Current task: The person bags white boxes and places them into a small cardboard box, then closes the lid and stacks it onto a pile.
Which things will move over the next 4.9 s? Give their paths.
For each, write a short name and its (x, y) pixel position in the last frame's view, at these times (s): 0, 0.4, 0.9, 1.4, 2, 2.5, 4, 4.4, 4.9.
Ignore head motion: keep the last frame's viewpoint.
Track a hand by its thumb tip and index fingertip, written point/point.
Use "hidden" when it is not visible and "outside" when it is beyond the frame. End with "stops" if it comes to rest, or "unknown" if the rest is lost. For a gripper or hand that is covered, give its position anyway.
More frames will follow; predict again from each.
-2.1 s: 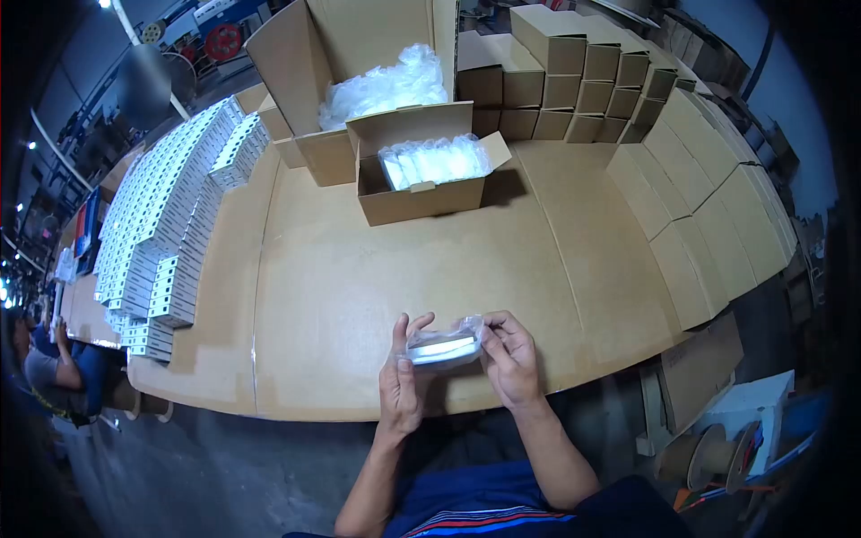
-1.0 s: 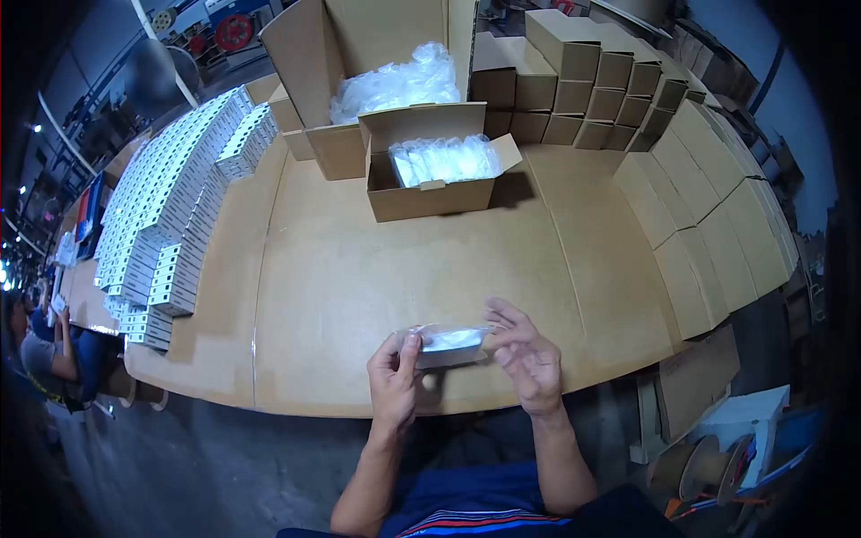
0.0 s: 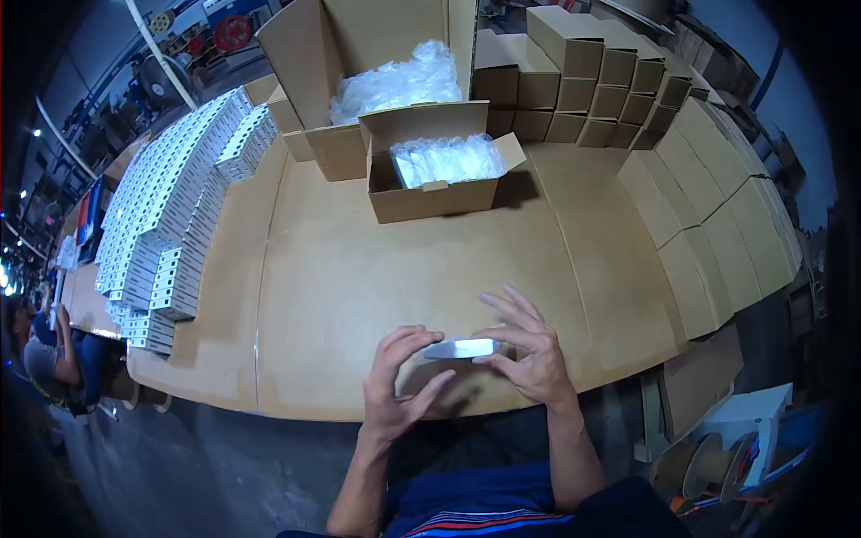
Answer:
white box in clear plastic bag: (460, 350) (457, 351) (421, 321) (406, 137) (388, 161) (394, 167) stops
small white box with logo: hidden hidden hidden hidden hidden hidden (172, 218) (351, 87) (414, 26)
left hand: (447, 372)/(428, 334) (445, 366)/(421, 336) (417, 331)/(391, 299) (381, 220)/(366, 184) (382, 231)/(363, 188) (369, 247)/(336, 200) (181, 248)/(172, 233) (307, 111)/(299, 99) (353, 49)/(350, 47)
right hand: (479, 363)/(477, 338) (478, 363)/(478, 332) (465, 335)/(457, 322) (428, 162)/(435, 154) (395, 180)/(399, 173) (394, 200)/(403, 178) (179, 223)/(183, 206) (362, 98)/(344, 100) (399, 43)/(400, 26)

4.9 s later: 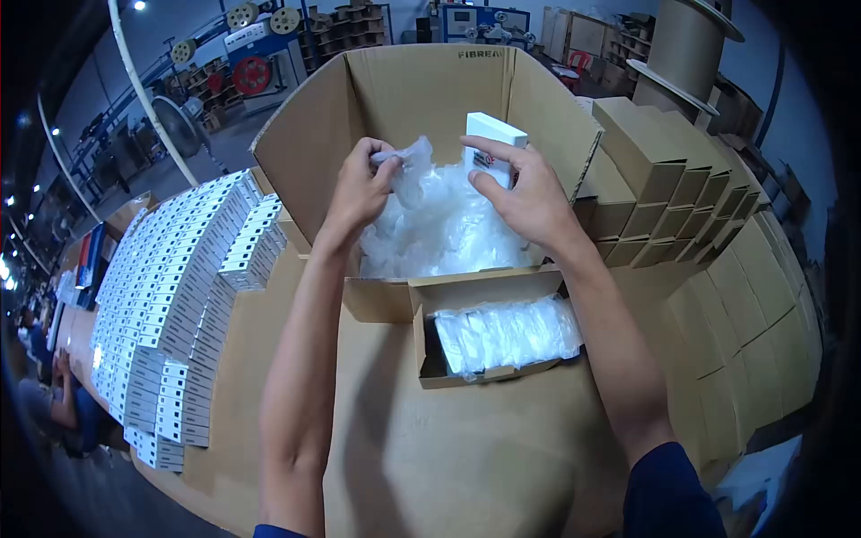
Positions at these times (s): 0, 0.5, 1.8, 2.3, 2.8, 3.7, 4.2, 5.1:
small white box with logo: (494, 151) (527, 365) (525, 530) (538, 520) (537, 520) (563, 509) (582, 512) outside
clear plastic bag: (408, 169) (489, 413) (499, 519) outside outside outside (489, 531) (503, 537)
left hand: (396, 160)/(390, 155) (445, 382)/(436, 366) outside/(452, 537) outside outside outside/(462, 526) outside/(489, 525) outside/(493, 527)
right hand: (473, 179)/(471, 144) (531, 388)/(513, 393) outside/(506, 522) outside/(523, 530) outside/(530, 535) (545, 534)/(545, 529) (579, 532)/(571, 524) outside

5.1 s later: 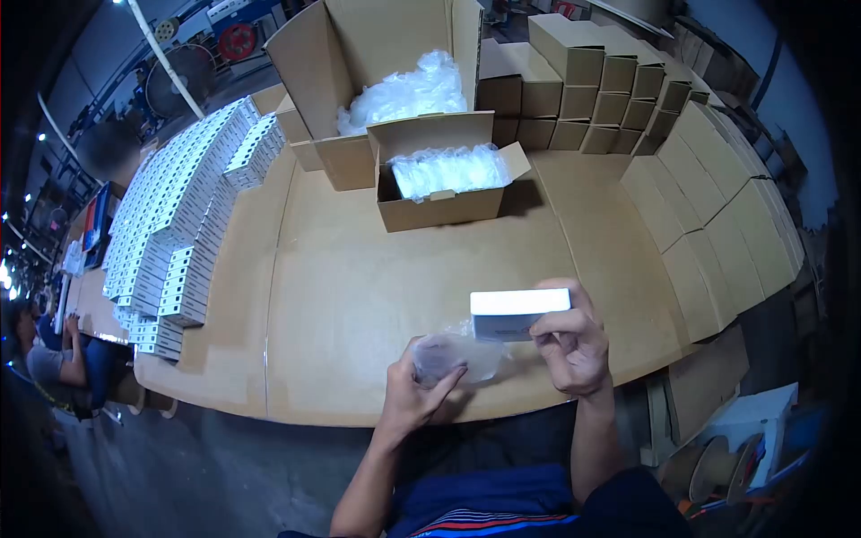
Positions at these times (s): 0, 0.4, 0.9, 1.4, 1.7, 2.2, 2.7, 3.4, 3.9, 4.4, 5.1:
small white box with logo: (519, 313) (467, 315) (448, 338) (455, 349) (462, 354) (479, 352) (472, 350) (466, 353) (461, 346) (438, 238) (377, 169)
clear plastic bag: (457, 359) (459, 361) (454, 362) (458, 356) (460, 351) (476, 347) (472, 342) (460, 353) (459, 351) (438, 238) (377, 169)
left hand: (463, 371)/(446, 346) (470, 374)/(449, 337) (420, 354)/(434, 334) (407, 350)/(427, 319) (417, 356)/(430, 316) (448, 349)/(458, 341) (429, 332)/(448, 335) (418, 342)/(415, 334) (444, 357)/(427, 327) (375, 237)/(375, 210) (367, 223)/(366, 196)
right hand: (535, 333)/(535, 326) (499, 346)/(480, 314) (465, 346)/(473, 285) (494, 333)/(490, 328) (504, 335)/(506, 329) (515, 320)/(518, 317) (487, 362)/(487, 334) (482, 364)/(485, 338) (478, 351)/(483, 328) (467, 253)/(472, 233) (377, 189)/(384, 179)

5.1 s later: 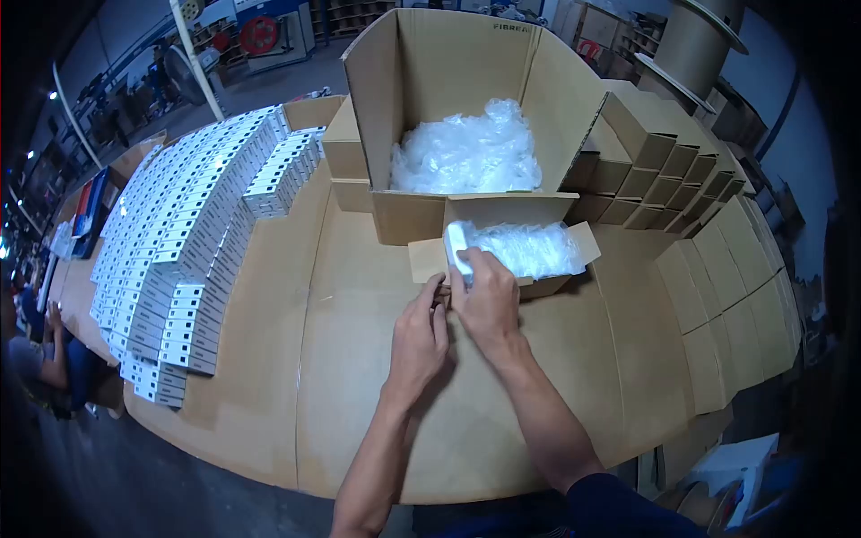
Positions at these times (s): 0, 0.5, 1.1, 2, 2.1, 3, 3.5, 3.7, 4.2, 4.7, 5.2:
small white box with logo: hidden hidden hidden (161, 279) (167, 282) (508, 171) (554, 139) (555, 141) (597, 244) (576, 400) (565, 435)
clear plastic bag: hidden hidden hidden hidden hidden hidden (454, 139) (440, 126) (538, 229) (540, 432) (546, 471)
left hand: (439, 307)/(439, 276) (432, 305)/(436, 272) (422, 311)/(410, 269) (171, 295)/(161, 267) (173, 298)/(166, 273) (438, 157)/(436, 146) (456, 134)/(450, 128) (436, 106)/(432, 106) (495, 260)/(484, 251) (505, 420)/(512, 428) (532, 465)/(524, 446)
right hand: (455, 270)/(463, 259) (444, 296)/(456, 259) (440, 295)/(461, 252) (211, 265)/(173, 228) (214, 269)/(174, 231) (520, 192)/(499, 192) (549, 162)/(541, 142) (546, 161)/(539, 141) (548, 239)/(530, 237) (574, 420)/(561, 430) (561, 462)/(564, 453)

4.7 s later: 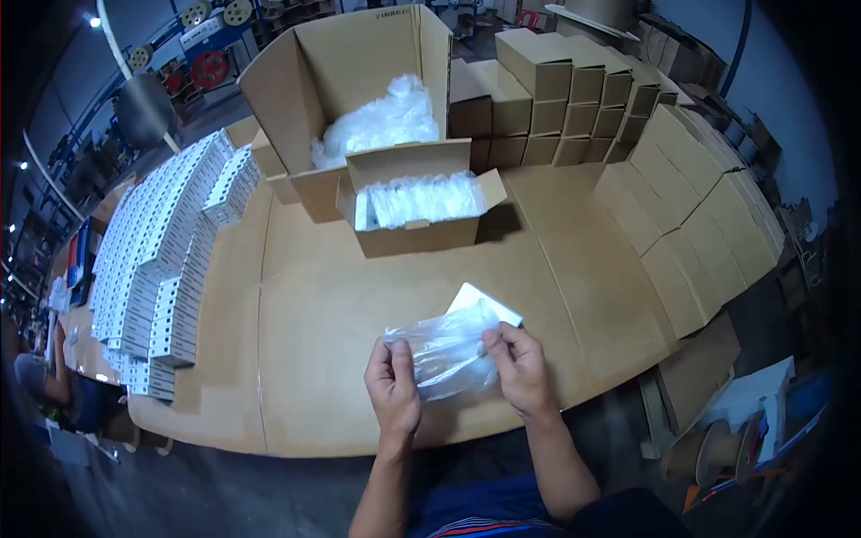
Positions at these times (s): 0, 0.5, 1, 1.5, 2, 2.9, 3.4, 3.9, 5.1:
small white box with logo: (482, 317) (472, 353) (499, 361) (500, 360) (499, 375) (525, 353) (547, 315) (489, 348) (459, 367)
clear plastic bag: (445, 352) (464, 396) (459, 386) (473, 388) (464, 384) (473, 351) (473, 384) (469, 396) (457, 361)
left hand: (401, 339)/(414, 349) (449, 391)/(435, 370) (427, 378)/(420, 378) (469, 378)/(466, 367) (453, 360)/(452, 319) (430, 386)/(416, 362) (475, 398)/(457, 376) (474, 401)/(456, 371) (412, 371)/(421, 345)
right hand: (480, 337)/(478, 353) (473, 382)/(480, 374) (487, 387)/(482, 378) (482, 384)/(487, 379) (483, 402)/(488, 395) (507, 367)/(507, 378) (562, 325)/(561, 299) (509, 337)/(521, 315) (500, 349)/(496, 339)

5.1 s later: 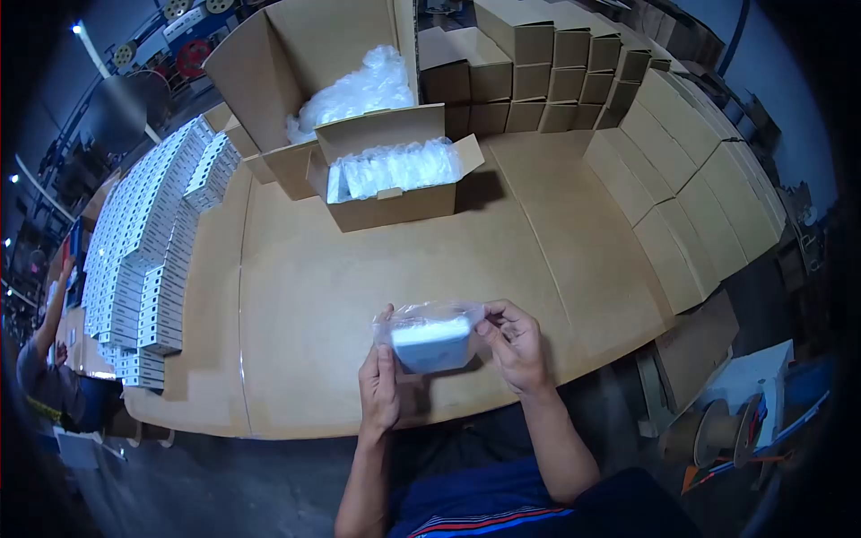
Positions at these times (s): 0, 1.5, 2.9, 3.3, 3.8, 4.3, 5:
small white box with logo: (432, 343) (437, 347) (366, 205) (323, 163) (334, 167) (338, 172) (344, 186)
clear plastic bag: (430, 336) (435, 341) (361, 203) (322, 159) (333, 162) (339, 167) (344, 186)
left hand: (383, 347)/(394, 320) (392, 338)/(401, 340) (350, 260)/(303, 211) (363, 220)/(333, 166) stops
right hand: (475, 323)/(472, 313) (453, 357)/(450, 334) (395, 212)/(404, 200) (332, 175)/(329, 148) (335, 191)/(337, 167) (341, 191)/(342, 177) (373, 197)/(393, 160)

